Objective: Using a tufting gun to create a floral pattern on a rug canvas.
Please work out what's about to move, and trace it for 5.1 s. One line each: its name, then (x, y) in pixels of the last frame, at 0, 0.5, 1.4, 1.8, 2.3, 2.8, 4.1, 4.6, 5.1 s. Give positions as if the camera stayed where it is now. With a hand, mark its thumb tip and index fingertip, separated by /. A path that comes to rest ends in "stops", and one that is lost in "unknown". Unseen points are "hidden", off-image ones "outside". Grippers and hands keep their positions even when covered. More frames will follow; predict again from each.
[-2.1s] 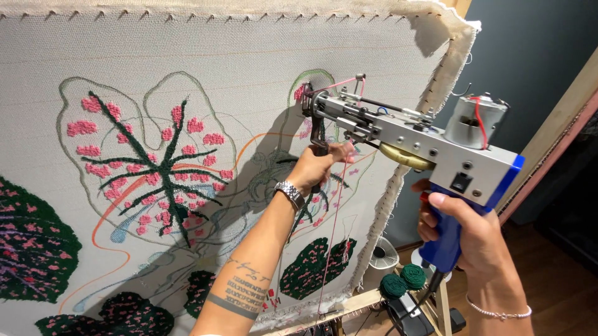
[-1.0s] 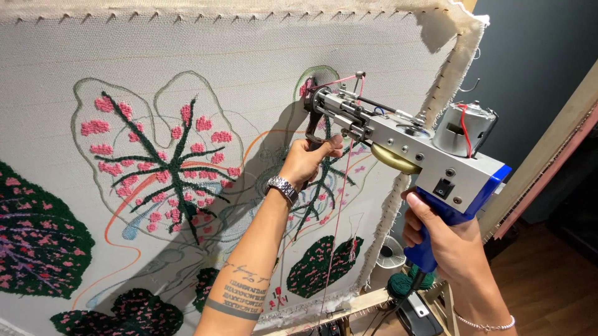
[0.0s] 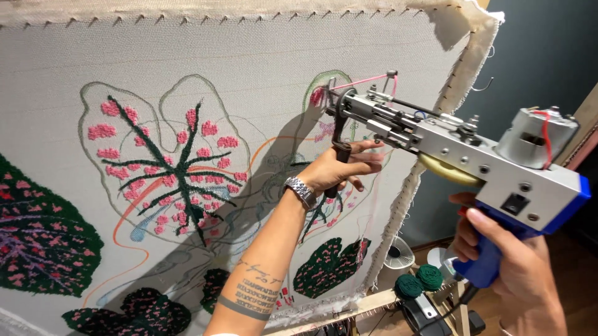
silver and blue tufting gun: (464, 161) (480, 175) (460, 162) (456, 159) (445, 162) (448, 160) (480, 171) (484, 178) (477, 182)
left hand: (369, 167)/(378, 144) (390, 169)/(387, 153) (374, 164)/(379, 168) (372, 161)/(377, 164) (365, 150)/(367, 147) (366, 151)/(369, 147) (384, 163)/(391, 163) (315, 114)/(307, 98) (314, 101)/(312, 97)
right hand: (471, 214)/(455, 202) (494, 231)/(470, 215) (476, 218)/(456, 204) (469, 213)/(451, 201) (438, 208)/(428, 198) (441, 206)/(432, 204) (491, 227)/(465, 207) (498, 236)/(470, 214) (491, 238)/(467, 222)

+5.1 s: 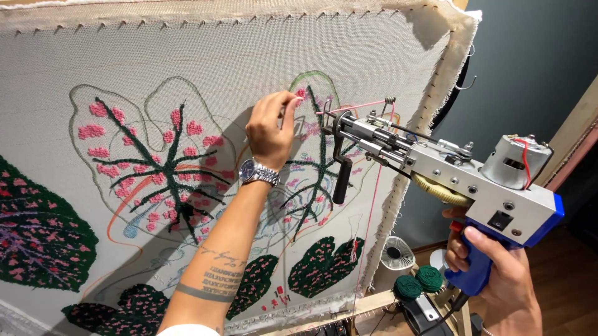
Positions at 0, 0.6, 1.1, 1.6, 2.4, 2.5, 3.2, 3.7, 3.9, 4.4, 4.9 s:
silver and blue tufting gun: (458, 176) (444, 169) (438, 158) (435, 157) (421, 159) (421, 160) (423, 155) (422, 160) (421, 160) (432, 161) (459, 170)
left hand: (296, 100)/(294, 97) (344, 170)/(344, 160) (358, 170)/(362, 169) (361, 173)/(359, 173) (355, 158)/(351, 157) (354, 159)/(350, 157) (348, 154)/(350, 149) (353, 149)/(352, 147) (351, 151)/(351, 147) (339, 162)/(354, 143) (365, 170)/(379, 166)
right hand: (471, 231)/(451, 216) (461, 224)/(441, 211) (454, 213)/(436, 199) (451, 213)/(433, 198) (415, 207)/(408, 197) (413, 207)/(409, 199) (416, 199)/(414, 197) (415, 203)/(406, 195) (413, 204)/(410, 201) (425, 207)/(416, 196) (468, 225)/(451, 201)

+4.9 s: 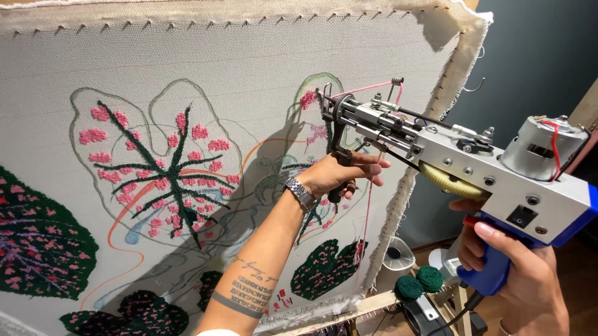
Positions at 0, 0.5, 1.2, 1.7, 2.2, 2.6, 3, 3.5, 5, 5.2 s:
silver and blue tufting gun: (471, 171) (464, 169) (451, 156) (445, 156) (435, 154) (435, 153) (439, 153) (464, 168) (458, 168) (457, 166)
left hand: (373, 171)/(387, 166) (368, 171)/(380, 170) (364, 166)/(371, 169) (363, 165)/(369, 166) (357, 146)/(361, 145) (357, 145)/(361, 144) (352, 147)/(361, 140) (375, 165)/(386, 158) (372, 172)/(380, 173) (373, 171)/(380, 173)
right hand: (481, 226)/(461, 202) (476, 227)/(452, 212) (463, 212)/(440, 201) (456, 209)/(435, 201) (430, 202)/(420, 195) (429, 203)/(422, 199) (433, 200)/(427, 199) (474, 226)/(450, 206) (474, 226)/(450, 217) (473, 226)/(451, 215)

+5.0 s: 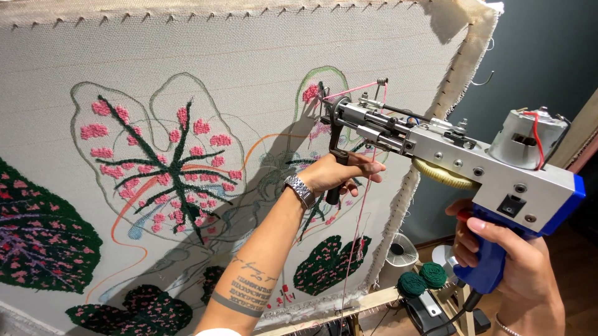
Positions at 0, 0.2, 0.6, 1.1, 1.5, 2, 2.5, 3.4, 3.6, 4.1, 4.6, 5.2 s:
silver and blue tufting gun: (461, 163) (460, 161) (441, 157) (435, 166) (441, 164) (445, 167) (473, 179) (474, 166) (465, 165) (458, 160) (437, 162) (434, 158)
left hand: (374, 167)/(382, 169) (374, 166)/(382, 169) (369, 154)/(374, 156) (365, 152)/(370, 148) (365, 146)/(369, 146) (357, 155)/(368, 143) (368, 173)/(386, 164) (372, 170)/(383, 166) (378, 181)/(377, 182) (375, 178)/(373, 178) (361, 153)/(365, 153) (359, 148)/(365, 145)
right hand: (476, 223)/(452, 213) (475, 222)/(453, 211) (449, 215)/(436, 200) (433, 215)/(432, 206) (439, 211)/(435, 201) (443, 214)/(437, 195) (487, 239)/(474, 217) (490, 232)/(472, 212) (481, 227)/(459, 208) (471, 221)/(447, 204) (432, 216)/(421, 202) (431, 212)/(421, 203)

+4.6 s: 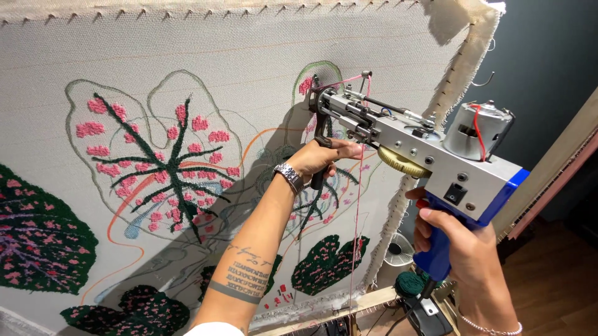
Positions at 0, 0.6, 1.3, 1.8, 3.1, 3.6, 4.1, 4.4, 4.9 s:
silver and blue tufting gun: (430, 159) (427, 155) (433, 160) (440, 162) (474, 182) (471, 181) (460, 169) (468, 164) (465, 173)
left hand: (355, 149)/(359, 150) (353, 144)/(359, 142) (346, 151)/(358, 141) (350, 156)/(363, 146) (377, 178)/(390, 172) (370, 180)/(384, 177) (361, 171)/(379, 168) (354, 154)/(358, 152) (298, 105)/(295, 102)
right hand: (424, 211)/(413, 198) (423, 208)/(413, 199) (429, 213)/(419, 199) (442, 214)/(434, 196) (489, 243)/(473, 215) (489, 243)/(470, 216) (475, 231)/(459, 208) (483, 232)/(468, 215) (480, 237)/(466, 215)

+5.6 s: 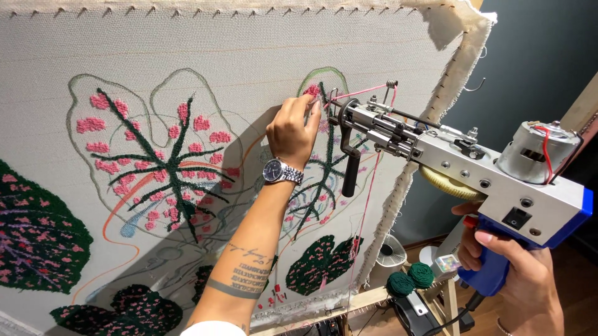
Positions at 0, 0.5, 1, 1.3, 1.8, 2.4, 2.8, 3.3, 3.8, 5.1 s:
silver and blue tufting gun: (467, 173) (461, 172) (455, 170) (455, 169) (442, 161) (428, 157) (433, 155) (444, 163) (473, 174) (455, 160)
left hand: (317, 104)/(310, 98) (307, 107)/(304, 107) (338, 152)/(334, 159) (357, 161)/(359, 168) (348, 151)/(352, 164) (334, 140)/(333, 161) (345, 141)/(334, 158) (371, 156)/(359, 153) (376, 166)/(382, 168) (374, 168)/(375, 169)
right hand: (483, 234)/(471, 212) (481, 234)/(468, 213) (471, 232)/(453, 210) (470, 228)/(450, 206) (454, 224)/(436, 205) (432, 213)/(427, 197) (440, 213)/(429, 196) (455, 223)/(435, 202) (488, 242)/(460, 214) (472, 223)/(447, 204)

